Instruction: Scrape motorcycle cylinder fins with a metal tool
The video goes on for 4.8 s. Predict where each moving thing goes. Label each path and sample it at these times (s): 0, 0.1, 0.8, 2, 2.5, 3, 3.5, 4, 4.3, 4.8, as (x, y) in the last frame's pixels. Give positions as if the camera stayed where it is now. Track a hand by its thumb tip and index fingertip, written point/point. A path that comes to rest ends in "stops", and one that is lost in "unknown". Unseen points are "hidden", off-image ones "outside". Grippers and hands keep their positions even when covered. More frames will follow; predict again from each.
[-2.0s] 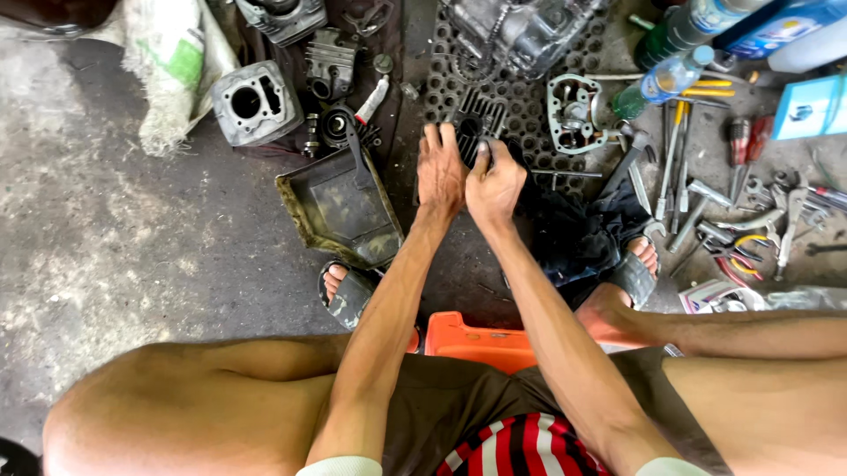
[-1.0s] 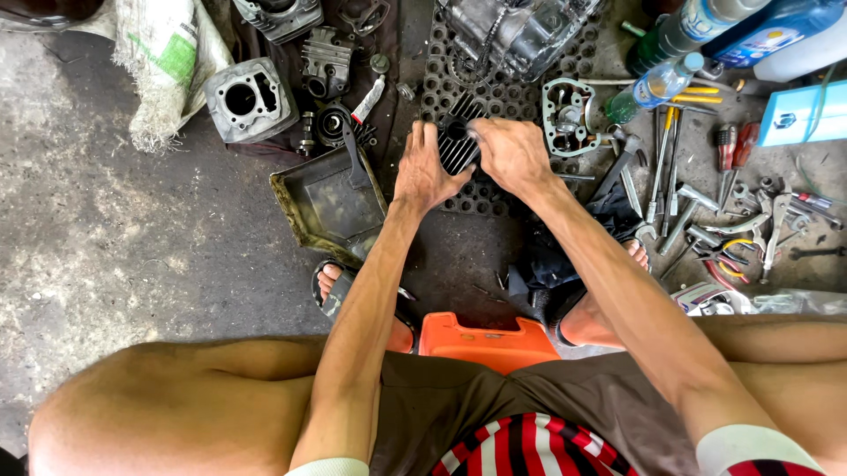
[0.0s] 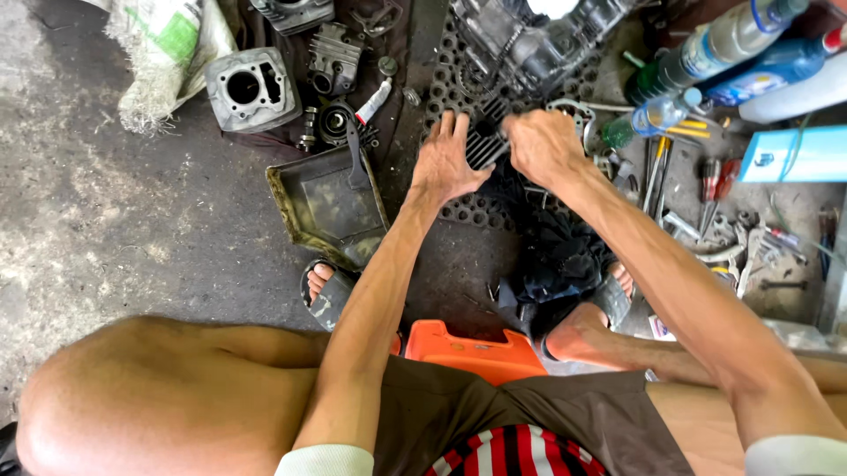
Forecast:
finned motorcycle cylinder head: (487, 134) (486, 135) (486, 154) (478, 156) (477, 160) (475, 159) (484, 157) (481, 160) (479, 158) (465, 155)
thin metal scraping tool: (504, 124) (496, 128) (496, 132) (490, 163) (490, 155) (494, 150) (498, 150) (496, 147) (499, 150) (478, 159)
left hand: (489, 169)/(466, 123) (491, 171)/(468, 125) (487, 186)/(473, 142) (479, 194)/(462, 144) (478, 201)/(460, 154) (477, 201)/(454, 164) (482, 197)/(464, 158) (480, 197)/(463, 155) (478, 195)/(459, 157) (471, 196)/(446, 159)
right hand: (520, 143)/(523, 151) (508, 142)/(513, 147) (509, 145)/(513, 151) (488, 177)/(489, 172) (487, 155)/(480, 150) (494, 147)/(489, 141) (502, 155)/(500, 152) (496, 155)/(500, 153) (496, 157)/(498, 154) (477, 162)/(473, 155)

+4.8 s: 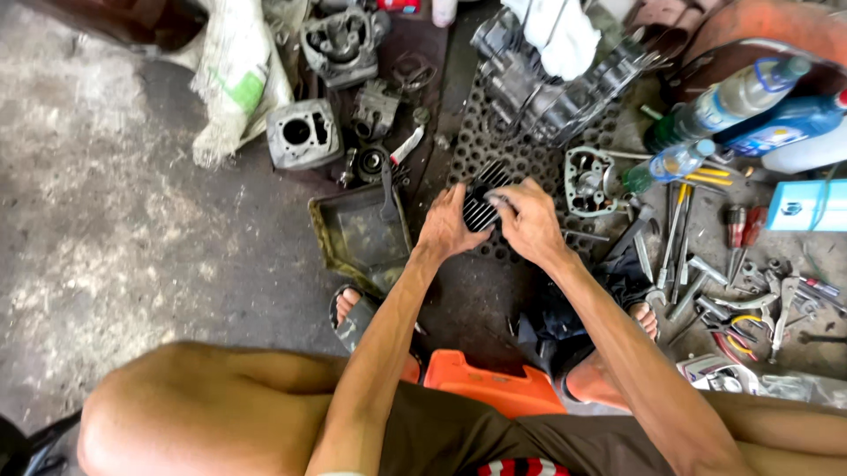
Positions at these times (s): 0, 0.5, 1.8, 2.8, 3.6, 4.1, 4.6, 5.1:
finned motorcycle cylinder head: (484, 197) (476, 196) (489, 194) (488, 195) (475, 194) (490, 198) (503, 201) (504, 197)
thin metal scraping tool: (495, 200) (489, 204) (508, 202) (497, 205) (494, 207) (501, 208) (530, 211) (514, 200)
left hand: (489, 233)/(467, 200) (494, 233)/(460, 204) (506, 230)/(469, 201) (501, 234)/(454, 180) (493, 233)/(453, 186) (506, 237)/(471, 185) (520, 242)/(487, 185) (519, 237)/(490, 181)
right hand: (494, 203)/(490, 196) (487, 204)/(484, 200) (508, 198)/(503, 195) (496, 207)/(493, 199) (493, 210)/(485, 205) (498, 215)/(496, 209) (526, 218)/(521, 211) (513, 209)/(514, 209)

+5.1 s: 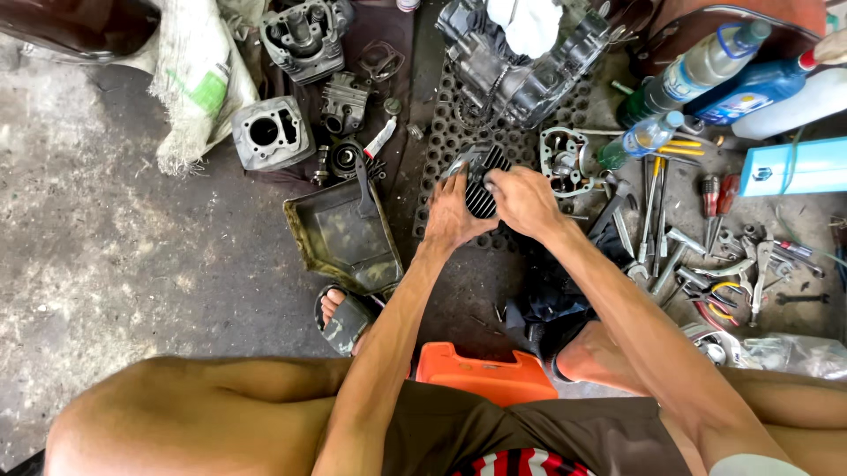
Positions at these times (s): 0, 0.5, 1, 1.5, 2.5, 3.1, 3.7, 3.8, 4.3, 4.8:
finned motorcycle cylinder head: (482, 180) (478, 179) (475, 178) (473, 178) (474, 181) (469, 183) stops
thin metal scraping tool: (491, 182) (489, 168) (489, 163) (491, 165) (486, 172) (491, 179) (480, 186) (488, 181) (472, 183) (475, 183)
left hand: (499, 220)/(466, 165) (493, 217)/(460, 165) (490, 215)/(459, 171) (486, 214)/(456, 163) (485, 220)/(457, 171) (478, 224)/(451, 178) (470, 229)/(449, 183) (469, 227)/(448, 176) (474, 224)/(450, 168) (472, 223)/(450, 180)
right hand: (491, 192)/(492, 191) (492, 181)/(492, 180) (492, 174)/(493, 173) (498, 177)/(497, 175) (495, 184)/(492, 186) (499, 187)/(496, 183) (488, 195)/(481, 192) (492, 189)/(483, 188) (487, 195)/(477, 191) (482, 196)/(480, 196)

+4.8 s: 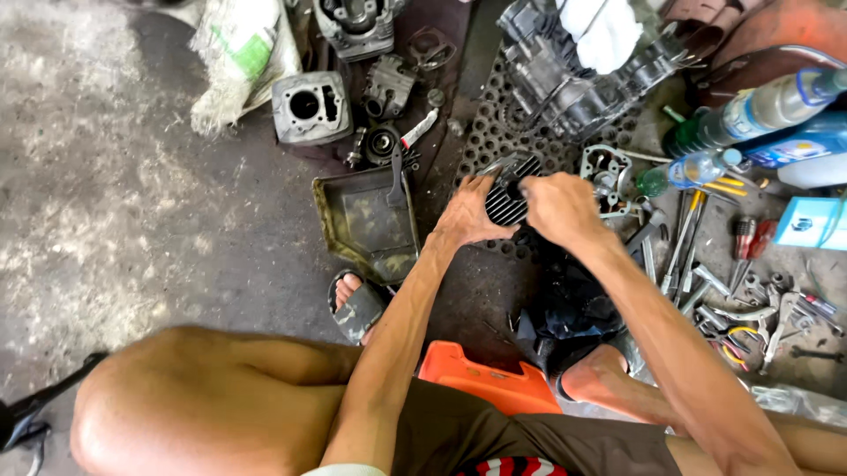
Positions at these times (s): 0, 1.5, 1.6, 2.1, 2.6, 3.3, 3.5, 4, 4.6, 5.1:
finned motorcycle cylinder head: (511, 189) (506, 180) (515, 180) (525, 169) (534, 171) (528, 167) (535, 175) (537, 171) (540, 181) (530, 168)
thin metal scraping tool: (523, 189) (504, 182) (522, 188) (539, 182) (545, 186) (544, 181) (556, 172) (560, 179) (571, 177) (570, 185)
left hand: (514, 229)/(498, 181) (514, 221)/(490, 177) (519, 220)/(497, 172) (534, 213)/(503, 159) (538, 213)/(513, 158) (536, 210)/(507, 156) (545, 218)/(518, 166) (543, 212)/(516, 155) (515, 203)/(526, 169) (518, 192)/(501, 144)
right hand: (529, 203)/(525, 202) (508, 187)/(506, 184) (518, 192)/(513, 189) (539, 185)/(537, 181) (544, 189)/(546, 185) (544, 187)/(545, 186) (551, 195)/(556, 186) (560, 186)/(566, 185) (564, 176)/(570, 172) (557, 189)/(571, 174)

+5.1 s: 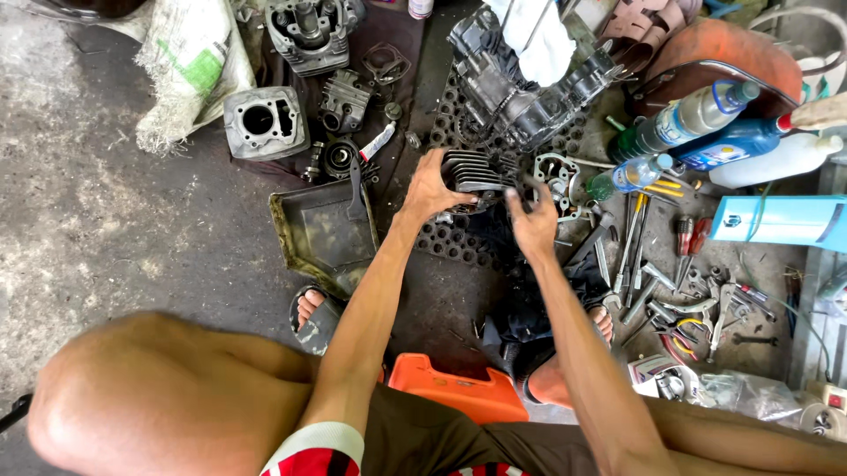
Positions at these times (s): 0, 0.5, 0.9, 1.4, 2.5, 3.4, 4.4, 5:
finned motorcycle cylinder head: (480, 176) (482, 204) (498, 230) (484, 240) (463, 236) (469, 232) (467, 252) (478, 258)
thin metal scraping tool: (519, 190) hidden hidden hidden hidden hidden (518, 233) (527, 249)
left hand: (470, 199)/(451, 153) (478, 193)/(435, 185) (461, 219)/(463, 262) (455, 240)/(460, 283) (433, 245)/(460, 275) (472, 254)/(434, 236) (440, 221)/(441, 217) (453, 221)/(453, 235)
right hand: (506, 194)/(519, 180) (512, 228)/(511, 230) (543, 204)/(557, 202) (518, 201)/(525, 198) (486, 193)/(501, 185) (514, 208)/(515, 205) (513, 239)/(511, 234) (517, 261)/(517, 256)

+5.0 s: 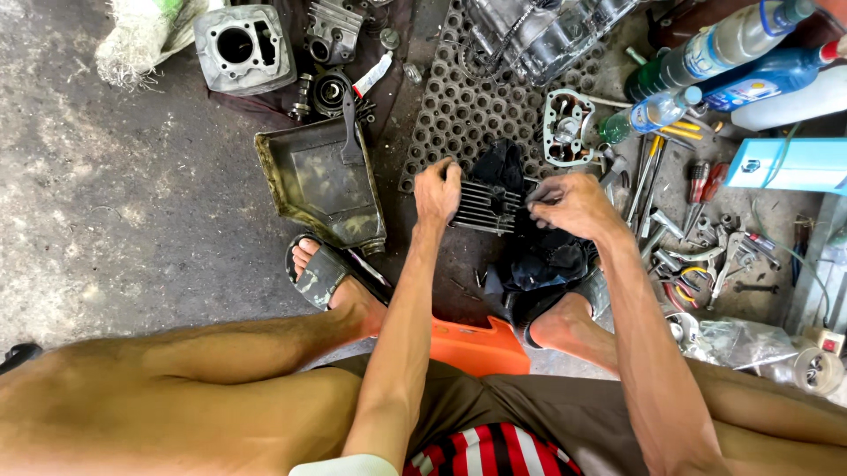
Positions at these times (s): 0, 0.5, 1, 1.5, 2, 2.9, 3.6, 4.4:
finned motorcycle cylinder head: (484, 206) (484, 201) (487, 203) (482, 162) (480, 144) (447, 168) (435, 174) (450, 163)
thin metal scraping tool: (540, 196) (527, 199) (550, 195) (558, 155) (539, 136) (487, 186) (473, 180) (492, 179)
left hand: (458, 166)/(458, 182) (459, 155)/(460, 175) (460, 156)/(460, 178) (447, 120)/(451, 140) (467, 100)/(463, 115) (445, 125)/(411, 120) (423, 136)/(414, 138) (433, 124)/(422, 134)
right hand: (528, 209)/(528, 204) (519, 204)/(513, 197) (535, 195)/(528, 194) (544, 151)/(535, 149) (527, 132)/(523, 127) (473, 187)/(468, 178) (458, 179)/(456, 177) (476, 167)/(470, 161)

